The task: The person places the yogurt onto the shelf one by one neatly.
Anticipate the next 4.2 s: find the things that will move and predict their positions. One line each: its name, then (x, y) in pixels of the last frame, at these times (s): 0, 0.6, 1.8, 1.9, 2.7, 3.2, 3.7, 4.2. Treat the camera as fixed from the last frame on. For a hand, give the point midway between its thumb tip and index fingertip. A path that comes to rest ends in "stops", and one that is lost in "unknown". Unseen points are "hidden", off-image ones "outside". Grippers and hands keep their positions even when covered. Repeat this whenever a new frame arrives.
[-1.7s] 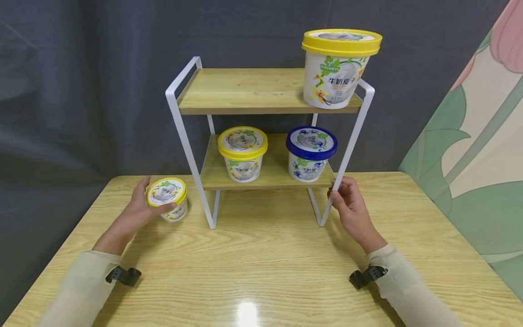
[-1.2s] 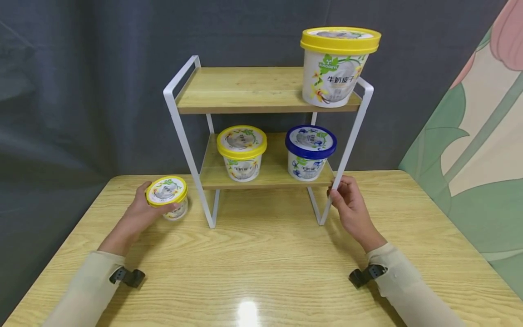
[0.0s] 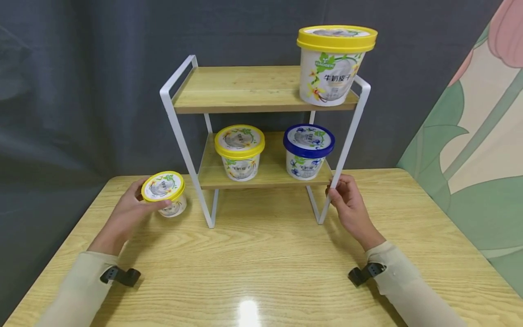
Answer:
white yogurt tub with yellow lid: (166, 193) (146, 176) (177, 99) (182, 88) (207, 68) (225, 67) stops
left hand: (166, 188) (143, 173) (169, 89) (173, 74) (202, 47) (221, 46) (222, 42) (162, 77)

